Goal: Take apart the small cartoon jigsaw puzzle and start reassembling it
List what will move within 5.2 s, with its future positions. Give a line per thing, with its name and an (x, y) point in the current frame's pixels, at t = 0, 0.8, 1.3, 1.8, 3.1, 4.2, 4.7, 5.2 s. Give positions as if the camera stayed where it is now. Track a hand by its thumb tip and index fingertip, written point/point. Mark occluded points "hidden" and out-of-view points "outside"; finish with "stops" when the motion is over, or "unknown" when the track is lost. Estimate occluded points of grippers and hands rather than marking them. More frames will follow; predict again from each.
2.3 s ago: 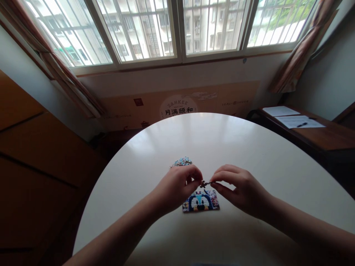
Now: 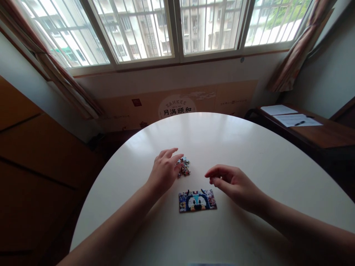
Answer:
left hand: (180, 162)/(183, 156) (190, 187)/(187, 193) (180, 193)/(177, 199) (182, 197)/(181, 201) (188, 194)/(194, 194) (188, 192)/(191, 194) (186, 192)/(189, 194) (193, 191)/(192, 193)
right hand: (211, 180)/(205, 179) (213, 191)/(203, 195) (208, 213)/(194, 213) (206, 215)/(196, 213) (207, 223)/(191, 210) (205, 221)/(192, 207) stops

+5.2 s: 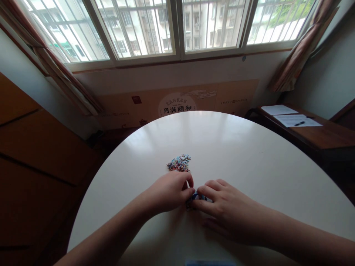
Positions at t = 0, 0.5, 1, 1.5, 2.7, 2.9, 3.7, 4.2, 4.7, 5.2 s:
small jigsaw piece: (192, 189) (191, 191) (175, 163) hidden hidden hidden hidden hidden hidden hidden
small jigsaw piece: hidden hidden hidden hidden hidden hidden hidden (195, 187) (196, 188) (175, 161)
left hand: (192, 191)/(191, 193) (190, 192)/(192, 195) (175, 164)/(177, 163) (174, 161)/(177, 161) (192, 187)/(196, 184) (192, 182)/(195, 182) (192, 182)/(194, 180) (194, 190)/(194, 189) (191, 188)/(194, 190) (173, 162)/(176, 162)
right hand: (204, 223)/(193, 207) (204, 222)/(193, 207) (205, 224)/(193, 208) (205, 222)/(193, 209) (211, 211)/(196, 200) (211, 211)/(197, 200) (209, 207)/(198, 204) (208, 208)/(199, 205) (209, 209)/(197, 206) (209, 209)/(202, 209)

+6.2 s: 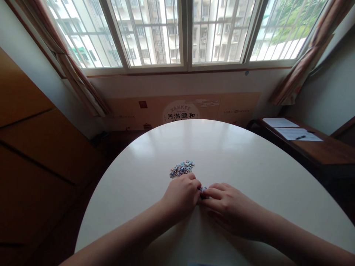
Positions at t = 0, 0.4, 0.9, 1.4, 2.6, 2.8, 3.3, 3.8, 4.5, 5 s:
small cartoon jigsaw puzzle: (200, 197) (200, 198) (199, 199) (195, 199) (202, 195) (202, 196) (201, 197) (200, 199) (198, 199) (192, 200)
small jigsaw piece: (199, 190) (200, 190) (199, 189) (194, 175) hidden hidden hidden hidden hidden hidden
small jigsaw piece: hidden hidden hidden hidden hidden hidden hidden (203, 190) (202, 187) (192, 177)
left hand: (198, 191)/(200, 194) (196, 192)/(198, 191) (195, 191)/(198, 189) (190, 176)/(193, 178) (198, 193)/(199, 197) (198, 194)/(201, 197) (198, 194)/(201, 195) (197, 191)/(204, 190) (199, 196)/(203, 190) (188, 175)/(191, 178)
right hand: (209, 211)/(202, 211) (210, 213)/(202, 213) (210, 213)/(199, 211) (209, 212)/(201, 212) (210, 213)/(200, 210) (210, 213)/(199, 211) (211, 214)/(200, 214) (210, 215)/(199, 215) (211, 214)/(192, 208) (210, 214)/(197, 211)

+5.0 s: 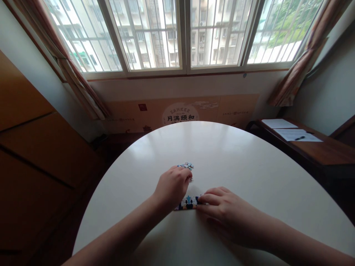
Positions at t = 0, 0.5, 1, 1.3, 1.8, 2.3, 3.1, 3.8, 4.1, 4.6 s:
small cartoon jigsaw puzzle: (191, 203) (191, 203) (206, 199) (205, 199) (211, 201) (207, 201) (207, 199) (208, 197) (212, 198) (212, 198)
left hand: (187, 178)/(190, 181) (184, 172)/(185, 174) (181, 165)/(181, 168) (182, 182)/(179, 188) (195, 200)/(194, 198) (198, 198)/(200, 196) (199, 199)/(197, 197) (200, 196)/(196, 197) (201, 197)/(200, 199) (200, 194)/(197, 196)
right hand: (210, 217)/(196, 215) (208, 218)/(197, 214) (220, 201)/(218, 205) (219, 205)/(215, 208) (221, 204)/(222, 206) (217, 206)/(211, 208) (213, 206)/(204, 203) (216, 204)/(205, 202) (218, 203)/(213, 205) (216, 202)/(208, 202)

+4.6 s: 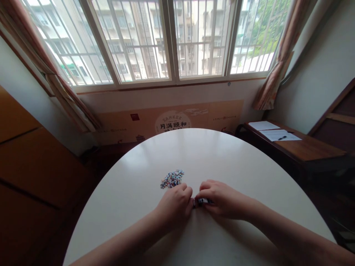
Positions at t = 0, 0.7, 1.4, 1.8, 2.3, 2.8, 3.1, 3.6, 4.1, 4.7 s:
small cartoon jigsaw puzzle: (201, 202) (197, 204) (197, 204) (197, 204) (196, 204) (195, 204) (199, 199) stops
small jigsaw piece: hidden hidden (188, 200) (188, 199) (187, 190) (178, 176) hidden hidden hidden hidden
small jigsaw piece: hidden hidden hidden hidden (189, 207) (189, 207) (190, 197) (190, 198) (191, 200) (190, 198)
left hand: (190, 200)/(188, 202) (189, 204)/(186, 205) (188, 203)/(188, 200) (187, 203)/(188, 200) (183, 190)/(187, 190) (172, 177)/(178, 175) (186, 192)/(188, 192) (186, 198)/(188, 199) (187, 202)/(188, 200) (186, 194)/(186, 199)

